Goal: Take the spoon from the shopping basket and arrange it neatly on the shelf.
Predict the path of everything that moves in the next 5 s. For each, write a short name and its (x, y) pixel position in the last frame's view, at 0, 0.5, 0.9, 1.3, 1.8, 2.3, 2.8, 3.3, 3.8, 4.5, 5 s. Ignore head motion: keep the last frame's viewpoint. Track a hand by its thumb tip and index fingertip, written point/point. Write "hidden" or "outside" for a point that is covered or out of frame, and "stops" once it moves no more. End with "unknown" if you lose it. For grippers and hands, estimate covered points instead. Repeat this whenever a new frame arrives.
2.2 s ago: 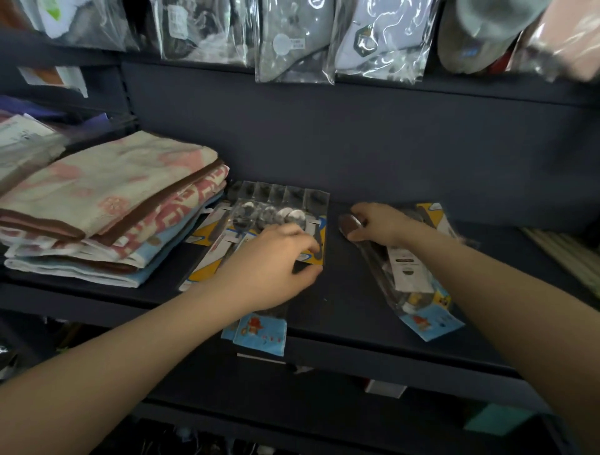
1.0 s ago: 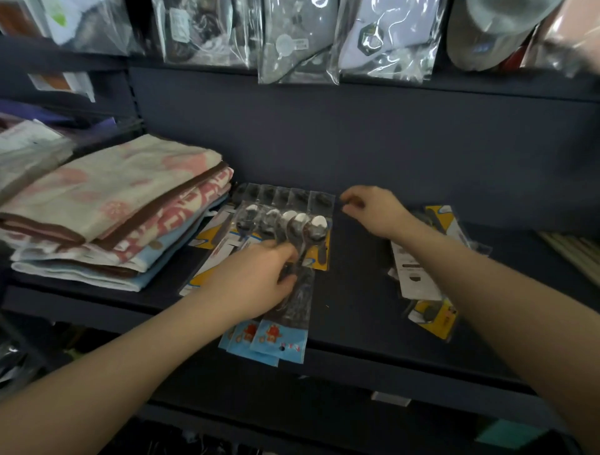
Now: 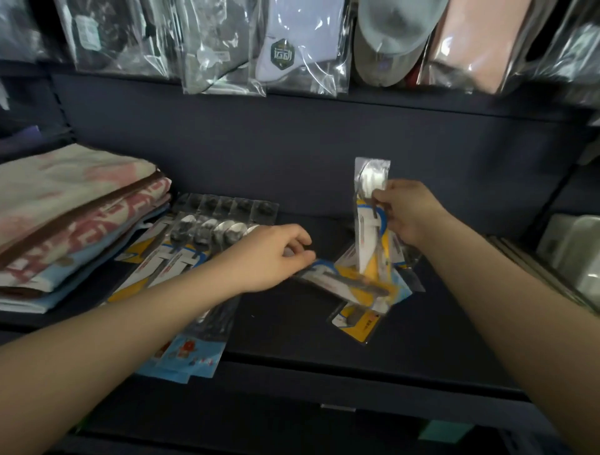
small spoon in yellow card pack: (339, 281) (255, 329) (258, 327) (298, 321) (285, 322) (335, 216) (325, 229) (295, 243) (296, 244) (289, 246) (293, 229)
small spoon in yellow card pack: (372, 220) (317, 222) (279, 232) (276, 235) stops
left hand: (317, 251)/(316, 241) (304, 254)/(296, 264) (261, 309)/(275, 302) (296, 416)/(315, 339) (277, 372)/(302, 350) (304, 284)/(308, 225) (302, 299)/(313, 272) (274, 293)/(285, 264) (261, 269)/(265, 266) (242, 290)/(244, 280) (350, 278)/(356, 255)
right hand: (373, 199)/(370, 200) (344, 194)/(342, 190) (302, 212)/(299, 211) (307, 211)/(303, 211) (278, 255)/(273, 254) (333, 179)/(331, 175) (321, 200)/(319, 200) (306, 217)/(307, 215) (298, 213)/(306, 214) (304, 210)/(307, 218) (360, 249)/(385, 221)

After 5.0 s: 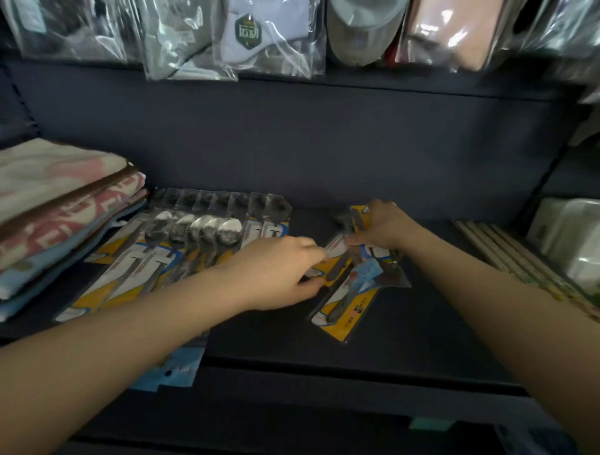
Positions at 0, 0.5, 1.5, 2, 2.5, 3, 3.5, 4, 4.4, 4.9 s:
small spoon in yellow card pack: (375, 246) (381, 218) (282, 236) (281, 234) (294, 236) (289, 243) stops
large spoon in yellow card pack: (351, 296) (351, 296) (351, 296) (351, 296) (352, 292) (397, 262) (236, 293) (235, 292) (229, 301) (229, 301)
large spoon in yellow card pack: (335, 258) (335, 258) (335, 258) (335, 258) (335, 258) (335, 258) (335, 258) (344, 248) (345, 238) (327, 219)
spoon in clear sleeve with blue tag: (357, 253) (357, 253) (357, 253) (357, 253) (357, 253) (357, 253) (357, 253) (331, 253) (331, 237) (338, 245)
left hand: (330, 272)/(338, 248) (338, 239)/(341, 204) (263, 268)/(258, 237) (280, 276)/(294, 244) (309, 252)/(309, 237) (369, 251)/(364, 231) (220, 300)/(225, 274) (239, 270)/(241, 260) (312, 221)/(314, 205) (335, 207)/(329, 207)
right hand: (345, 240)/(371, 211) (370, 178)/(376, 183) (307, 189)/(308, 189) (306, 201)/(303, 201) (363, 249)/(379, 237) (402, 166)/(404, 174) (250, 219)/(249, 220) (329, 223)/(341, 212) (380, 197)/(381, 195) (343, 118)/(340, 122)

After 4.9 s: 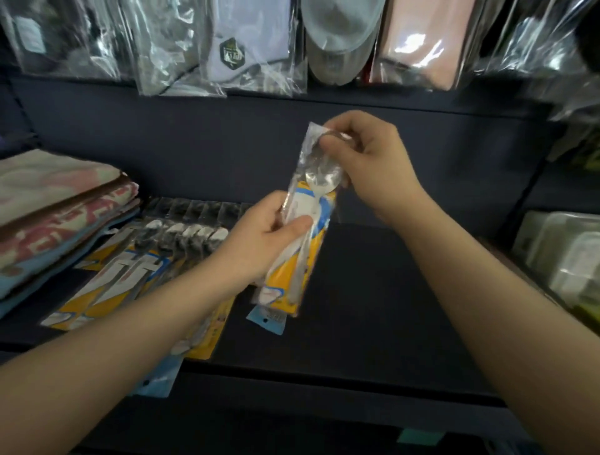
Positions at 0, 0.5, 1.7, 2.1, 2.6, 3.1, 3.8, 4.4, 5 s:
large spoon in yellow card pack: (214, 319) (214, 319) (214, 319) (214, 319) (223, 286) (253, 299) (227, 301) (222, 302) (211, 305)
large spoon in yellow card pack: (300, 230) (208, 323) (238, 315) (260, 307) (275, 298) (299, 309) (276, 310) (263, 312) (251, 311)
spoon in clear sleeve with blue tag: (292, 253) (293, 272) (233, 281) (120, 301) (132, 304) (196, 310) (190, 312) (183, 312) (161, 322)
left hand: (315, 218)/(309, 218) (233, 287)/(217, 246) (214, 248)/(230, 235) (169, 254)/(171, 256) (179, 250)/(186, 253) (222, 269)/(229, 237) (197, 321)/(211, 316) (161, 428)/(219, 301) (138, 394)/(173, 373)
right hand: (321, 134)/(318, 138) (278, 236)/(307, 219) (269, 204)/(258, 204) (245, 227)/(255, 235) (253, 199)/(269, 216) (272, 215)/(286, 233) (257, 224)/(268, 231) (249, 295)/(276, 248) (250, 283)/(272, 250)

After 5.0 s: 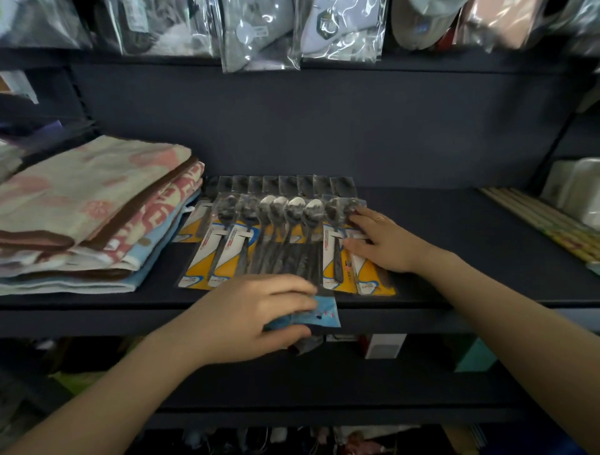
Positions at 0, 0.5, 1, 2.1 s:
large spoon in yellow card pack: (336, 251) (307, 240) stops
large spoon in yellow card pack: (366, 255) (344, 244) stops
left hand: (310, 321)/(316, 310) (246, 335)/(260, 283) (243, 314)/(257, 293) (264, 324)/(263, 299)
right hand: (341, 239)/(346, 212) (299, 274)/(279, 243) (297, 269)/(274, 252) (302, 254)/(297, 219)

